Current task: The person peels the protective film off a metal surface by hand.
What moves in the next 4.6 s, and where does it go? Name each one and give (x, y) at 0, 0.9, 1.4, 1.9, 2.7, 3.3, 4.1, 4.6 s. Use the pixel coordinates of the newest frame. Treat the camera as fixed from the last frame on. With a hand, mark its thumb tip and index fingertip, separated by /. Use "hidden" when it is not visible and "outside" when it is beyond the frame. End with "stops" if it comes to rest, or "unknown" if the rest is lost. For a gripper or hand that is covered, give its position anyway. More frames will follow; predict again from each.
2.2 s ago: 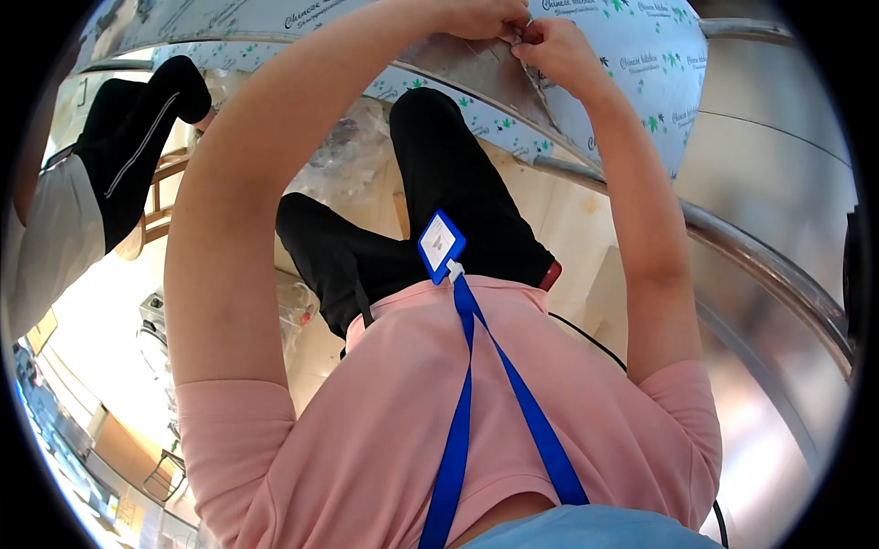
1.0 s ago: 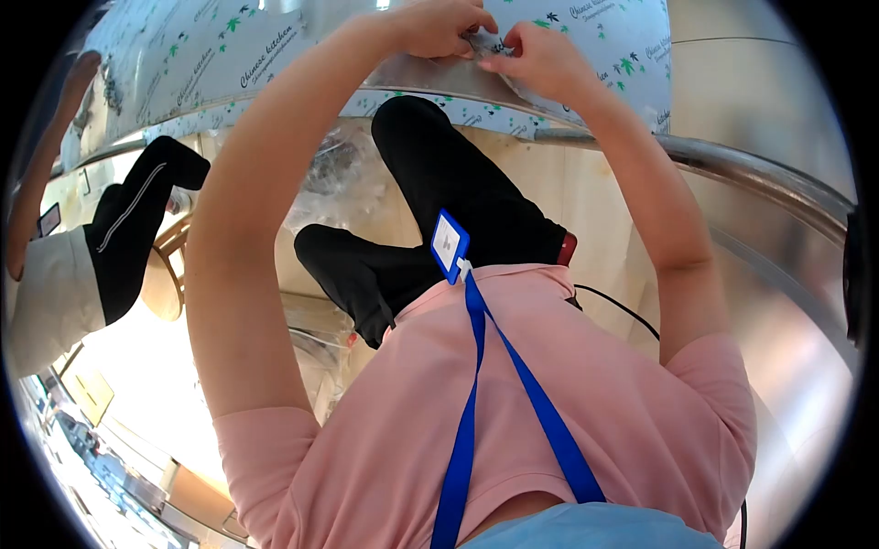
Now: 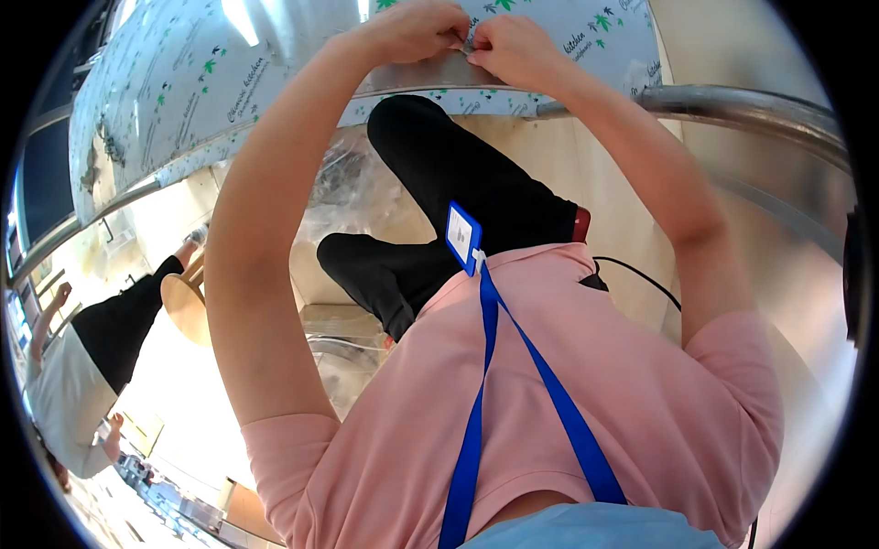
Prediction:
crumpled scrap of printed protective film: (466, 45) (472, 39) (473, 41) (474, 32) (489, 41) (533, 4) (203, 188) (231, 199)
left hand: (450, 45)/(452, 41) (457, 42)/(456, 39) (452, 40)/(454, 33) (453, 43)/(452, 35) (468, 43)/(467, 35) (517, 8)/outside (197, 193)/(197, 184) (229, 207)/(224, 201)
right hand: (469, 59)/(481, 48) (462, 48)/(477, 49) (475, 56)/(487, 47) (475, 47)/(483, 41) (487, 47)/(499, 40) (537, 13)/(543, 13) (345, 6)/(349, 4) (388, 75)/(384, 53)

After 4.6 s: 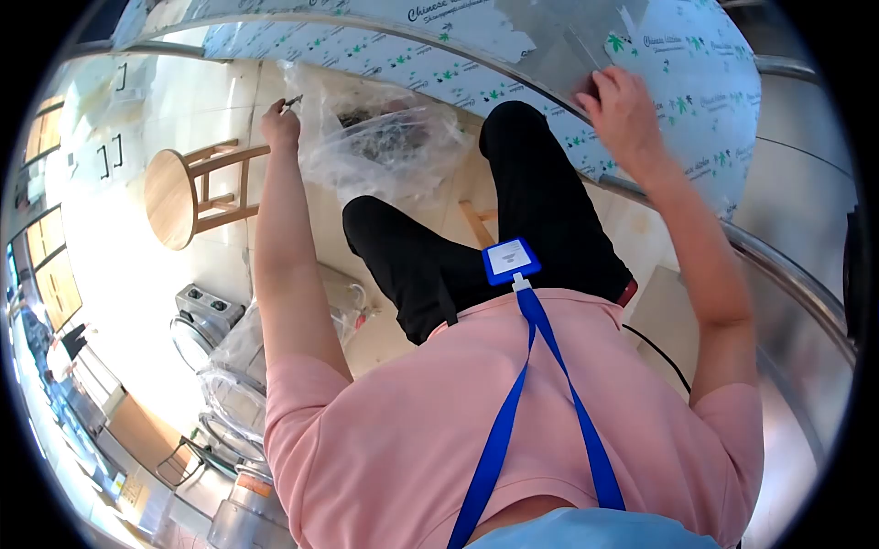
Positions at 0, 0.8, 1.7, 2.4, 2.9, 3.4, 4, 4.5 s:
thin metal scraper blade: (589, 58) (533, 66) (520, 67) (516, 66) (534, 57) stops
left hand: (287, 108)/(283, 100) (383, 72)/(366, 49) (503, 90)/(507, 70) (493, 92)/(502, 70) (524, 85)/(521, 77) (522, 87)/(523, 76) (525, 86)/(522, 88) (527, 83)/(523, 85)
right hand: (583, 97)/(592, 79) (566, 75)/(559, 67) (549, 76)/(541, 66) (547, 77)/(538, 67) (563, 60)/(551, 49) (562, 62)/(550, 50) (564, 63)/(543, 47) (559, 58)/(542, 44)

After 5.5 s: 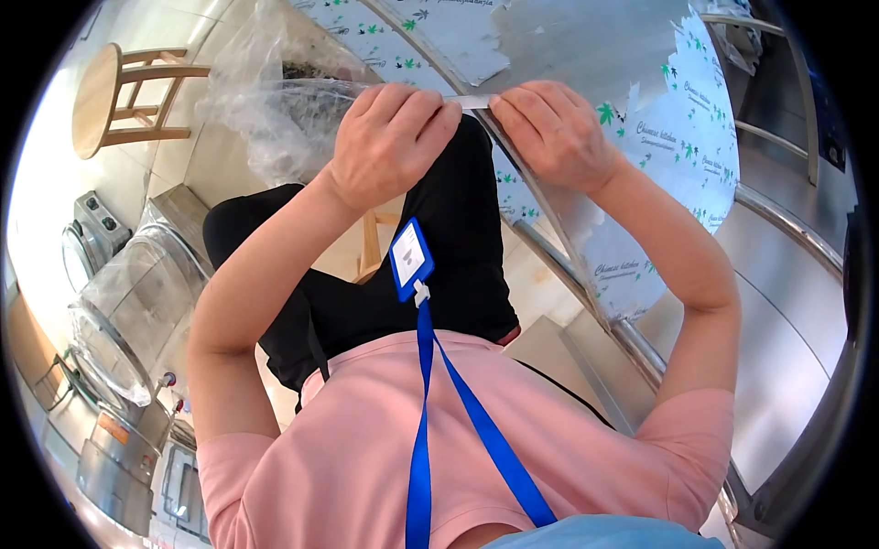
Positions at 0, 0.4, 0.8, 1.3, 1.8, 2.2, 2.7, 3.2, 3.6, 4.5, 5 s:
thin metal scraper blade: (472, 102) (459, 95) (462, 89) (454, 78) (488, 93) (487, 88) (485, 86) (485, 84) (482, 80) (455, 79) (443, 73)
left hand: (434, 126)/(452, 104) (422, 114)/(443, 93) (428, 107)/(443, 87) (420, 98)/(435, 78) (454, 116)/(471, 97) (461, 112)/(466, 99) (466, 108)/(467, 99) (453, 110)/(456, 101) (445, 100)/(453, 92) (397, 93)/(425, 70) (396, 87)/(419, 67)
right hand: (507, 117)/(500, 102) (495, 118)/(487, 100) (492, 112)/(490, 101) (483, 102)/(481, 90) (516, 112)/(513, 95) (516, 101)/(515, 90) (520, 99)/(515, 84) (515, 105)/(514, 92) (509, 105)/(508, 96) (499, 107)/(498, 95) (484, 109)/(482, 95)

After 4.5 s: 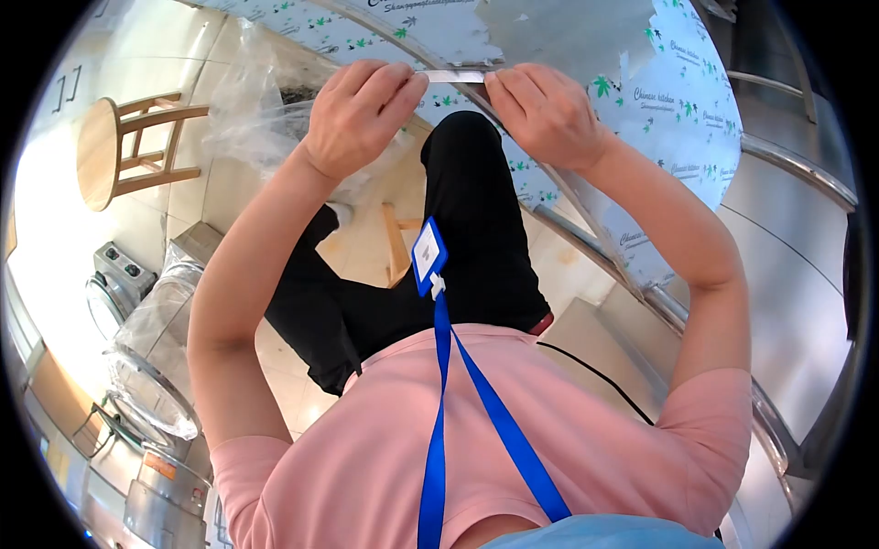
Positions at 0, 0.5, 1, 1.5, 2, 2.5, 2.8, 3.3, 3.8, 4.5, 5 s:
thin metal scraper blade: (455, 77) (441, 73) (442, 73) (466, 74) (481, 71) (481, 70) (484, 68) (483, 66) outside hidden hidden
narrow scrap of protective film: hidden hidden hidden (473, 66) (474, 64) (478, 62) (480, 60) (478, 58) (479, 54) (470, 47) (476, 41)
left hand: (402, 98)/(425, 73) (400, 93)/(419, 71) (401, 92)/(417, 72) (422, 93)/(443, 71) (445, 97)/(450, 86) (446, 95)/(450, 87) (443, 96)/(455, 81) (451, 88)/(455, 71) (468, 62)/(457, 44) (464, 52)/(454, 50) (462, 43)/(450, 42)
right hand: (500, 96)/(497, 86) (486, 100)/(482, 88) (485, 103)/(483, 93) (504, 94)/(502, 85) (516, 90)/(514, 79) (518, 86)/(514, 74) (518, 84)/(514, 72) (524, 80)/(517, 68) (573, 12)/(575, 12) (483, 53)/(481, 49) (484, 50)/(479, 43)

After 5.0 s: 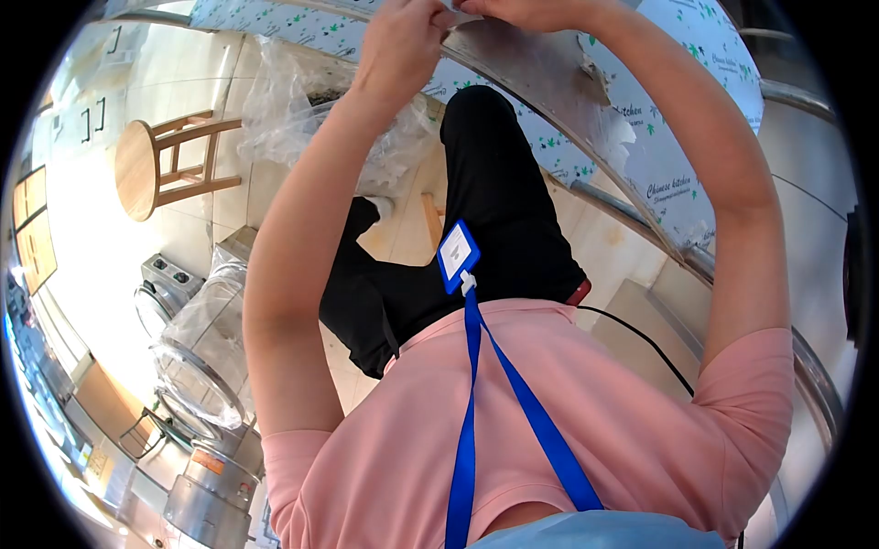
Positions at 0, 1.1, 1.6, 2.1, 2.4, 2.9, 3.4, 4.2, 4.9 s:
narrow scrap of protective film: (457, 12) hidden (461, 13) (314, 44) (263, 66) (260, 72) hidden hidden hidden

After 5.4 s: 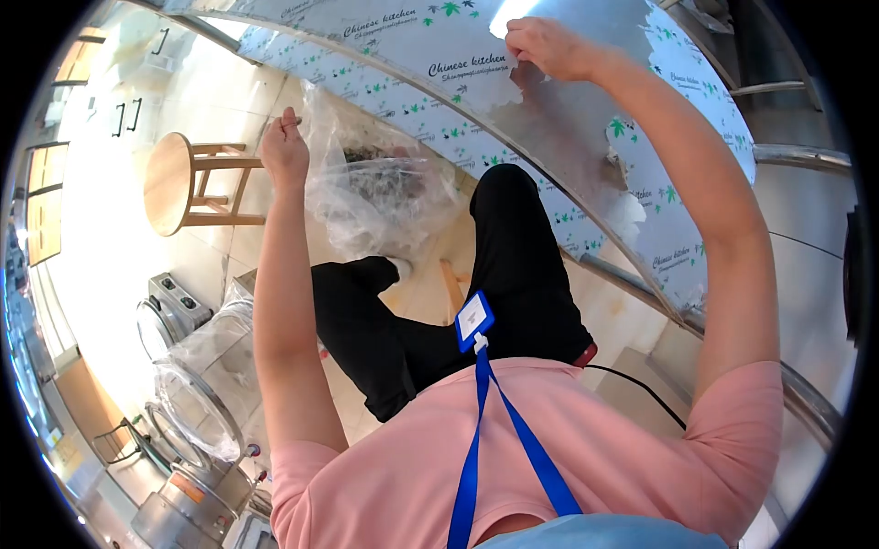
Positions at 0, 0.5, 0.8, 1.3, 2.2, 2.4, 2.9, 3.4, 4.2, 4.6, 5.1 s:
thin metal scraper blade: hidden hidden hidden (559, 39) (550, 56) (555, 71) (550, 73) (550, 70) (530, 75) (533, 85) (507, 54)
small scrap of printed protective film: hidden hidden hidden hidden (505, 70) (505, 72) (506, 72) (508, 69) (464, 51) (336, 104) hidden
left hand: (290, 109)/(295, 118) (297, 121)/(297, 112) (301, 108)/(299, 106) (519, 50)/(499, 46) (511, 50)/(491, 50) (512, 50)/(492, 51) (508, 46)/(494, 49) (515, 46)/(493, 52) (467, 41)/(461, 58) (334, 97)/(333, 109) (323, 134)/(312, 133)
right hand: (519, 54)/(520, 50) (523, 56)/(524, 52) (517, 67)/(519, 60) (578, 52)/(587, 55) (549, 60)/(546, 53) (538, 78)/(536, 65) (532, 80)/(527, 73) (528, 79)/(524, 64) (519, 79)/(513, 59) (518, 78)/(513, 71) (502, 52)/(510, 54)

